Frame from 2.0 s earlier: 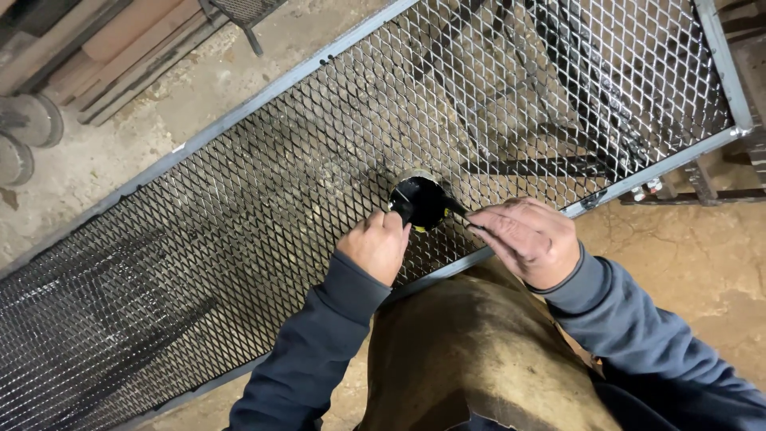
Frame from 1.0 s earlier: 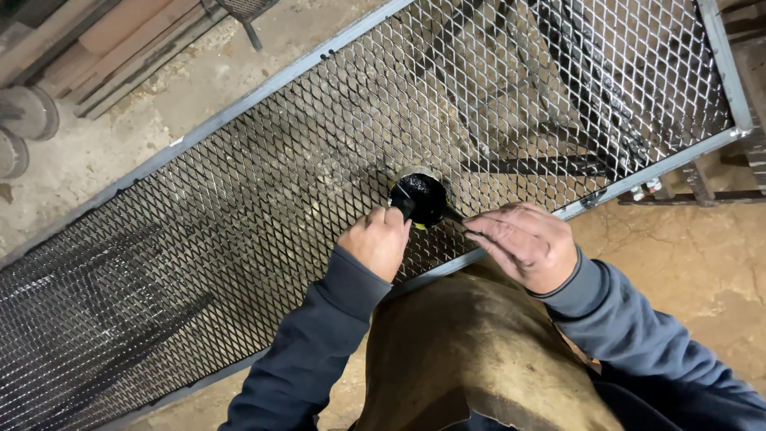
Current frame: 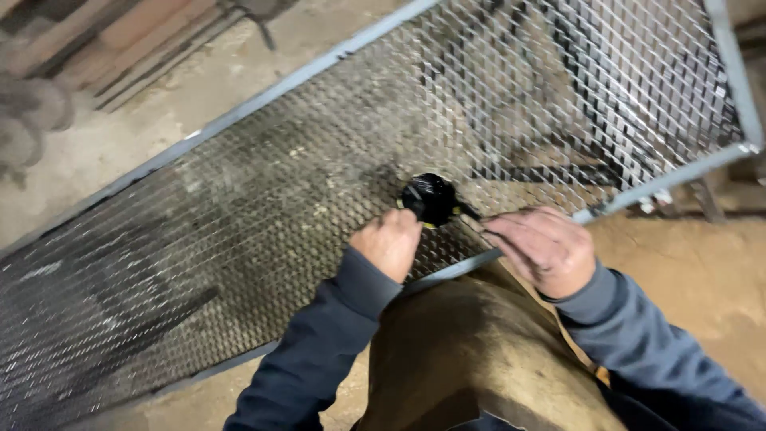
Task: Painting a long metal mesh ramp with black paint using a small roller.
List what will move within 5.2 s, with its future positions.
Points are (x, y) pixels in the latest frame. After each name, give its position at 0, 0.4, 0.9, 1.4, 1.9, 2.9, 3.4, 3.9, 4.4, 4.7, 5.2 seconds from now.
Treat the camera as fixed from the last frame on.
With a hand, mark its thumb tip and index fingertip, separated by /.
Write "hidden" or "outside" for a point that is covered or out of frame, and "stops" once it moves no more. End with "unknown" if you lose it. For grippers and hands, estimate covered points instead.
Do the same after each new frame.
small paint roller: (412, 201) (423, 209) (344, 251) (273, 213) (320, 270) (237, 152) (237, 144) (239, 154) (243, 163) (188, 169) (179, 158)
thin black paint stick: (467, 211) (466, 222) (489, 190) (500, 168) (517, 156) stops
left hand: (418, 223)/(402, 228) (425, 234)/(412, 234) (348, 285)/(333, 275) (289, 234)/(270, 228) (339, 293)/(315, 280) (257, 185)/(238, 166) (259, 178)/(236, 158) (252, 195)/(233, 167) (244, 192)/(232, 177) (159, 192)/(166, 180) (133, 176)/(147, 159)
right hand: (494, 234)/(491, 222) (520, 224)/(518, 210) (525, 178)/(528, 168) (518, 164)/(519, 155) (511, 177)/(521, 151) (519, 219)/(546, 176) (519, 228)/(547, 197) (516, 232)/(532, 203) (512, 238)/(524, 210) (523, 240)/(537, 219) (522, 246)/(536, 227)

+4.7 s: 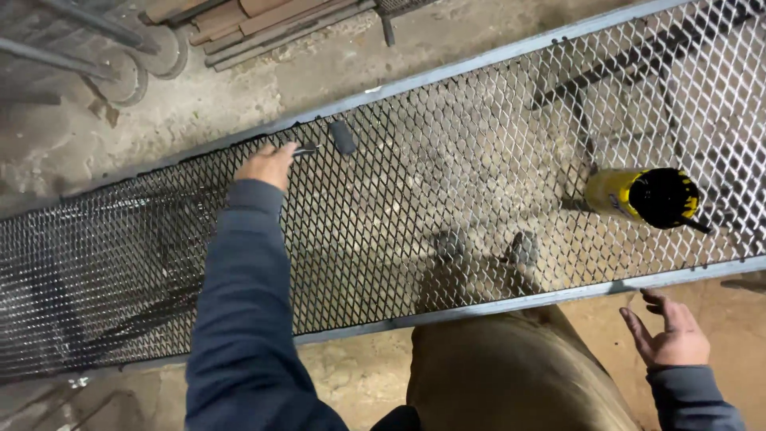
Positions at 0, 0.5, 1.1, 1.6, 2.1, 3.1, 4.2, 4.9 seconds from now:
small paint roller: (316, 147) (307, 134) (341, 123) (299, 147) (314, 137) (335, 123) (417, 100) (418, 106)
left hand: (287, 161)/(294, 151) (266, 139)/(281, 128) (311, 121)/(316, 119) (271, 156)/(272, 147) (290, 140)/(288, 142) (310, 121)/(307, 122) (395, 95)/(385, 99) (392, 113)/(394, 103)

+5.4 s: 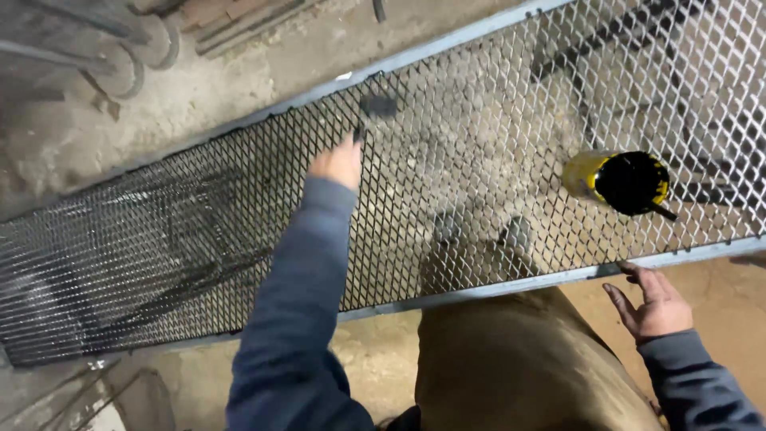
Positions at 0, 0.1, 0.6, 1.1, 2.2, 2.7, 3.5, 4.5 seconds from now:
small paint roller: (364, 126) (356, 173) (381, 183) (384, 166) (365, 139) (365, 183) (352, 148) (353, 161)
left hand: (357, 145)/(350, 137) (347, 193)/(339, 191) (387, 211)/(368, 195) (394, 190)/(375, 178) (365, 176)/(346, 156) (370, 216)/(350, 198) (350, 178)/(336, 161) (348, 192)/(338, 173)
right hand: (607, 288)/(625, 263) (611, 284)/(627, 259) (608, 281)/(624, 256) (610, 284)/(627, 261) (609, 284)/(621, 255) (600, 282)/(609, 259) stops

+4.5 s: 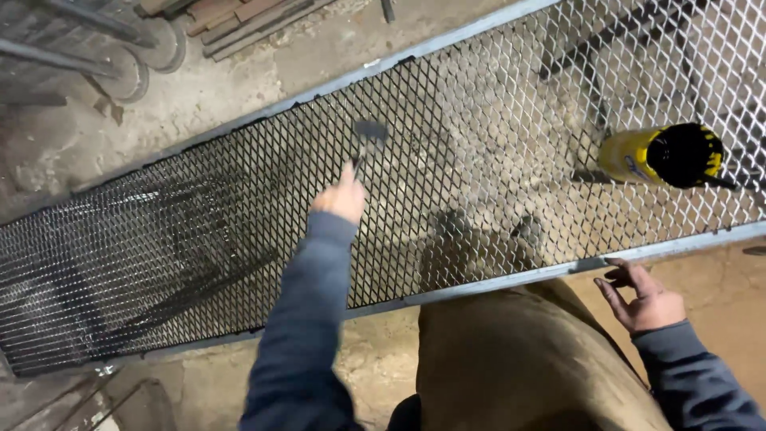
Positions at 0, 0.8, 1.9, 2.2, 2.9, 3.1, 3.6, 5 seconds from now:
small paint roller: (361, 152) (390, 170) (378, 172) (410, 257) (423, 258) (399, 192) (409, 242) (401, 260)
left hand: (355, 182)/(346, 164) (393, 202)/(376, 184) (387, 200)/(372, 194) (414, 288)/(397, 270) (433, 288)/(415, 271) (412, 225)/(389, 209) (420, 267)/(402, 253) (373, 277)/(387, 256)
right hand: (601, 286)/(613, 262) (548, 340)/(551, 328) (610, 334)/(620, 322) (622, 305)/(642, 289) (662, 339)/(678, 318) (659, 324)/(675, 304) (645, 326)/(657, 306) (601, 367)/(617, 356)

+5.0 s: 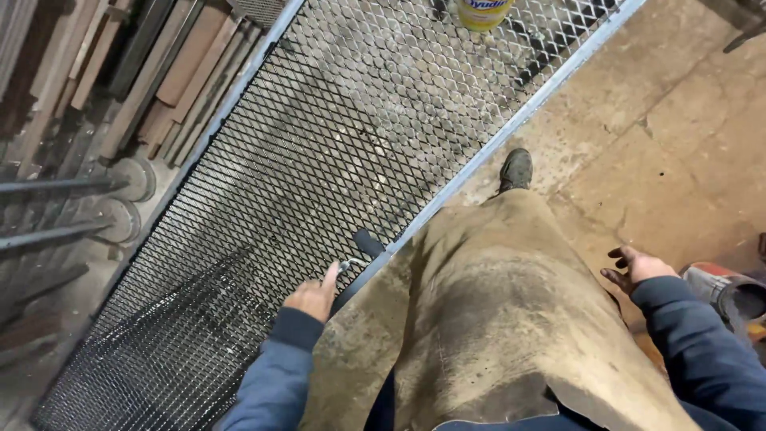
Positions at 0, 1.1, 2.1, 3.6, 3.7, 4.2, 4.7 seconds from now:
small paint roller: (351, 261) (372, 233) (385, 194) (362, 237) (367, 262) (362, 237) (355, 156)
left hand: (332, 288)/(336, 263) (356, 259)/(357, 237) (374, 224)/(369, 197) (370, 268)/(353, 248) (370, 285)/(354, 266) (367, 269)/(350, 249) (352, 185)/(342, 177)
right hand: (603, 271)/(614, 253) (604, 267)/(616, 251) (614, 253)/(624, 234) (616, 252)/(625, 237) (618, 262)/(628, 248) (612, 243)/(622, 229) (609, 248)/(620, 232)

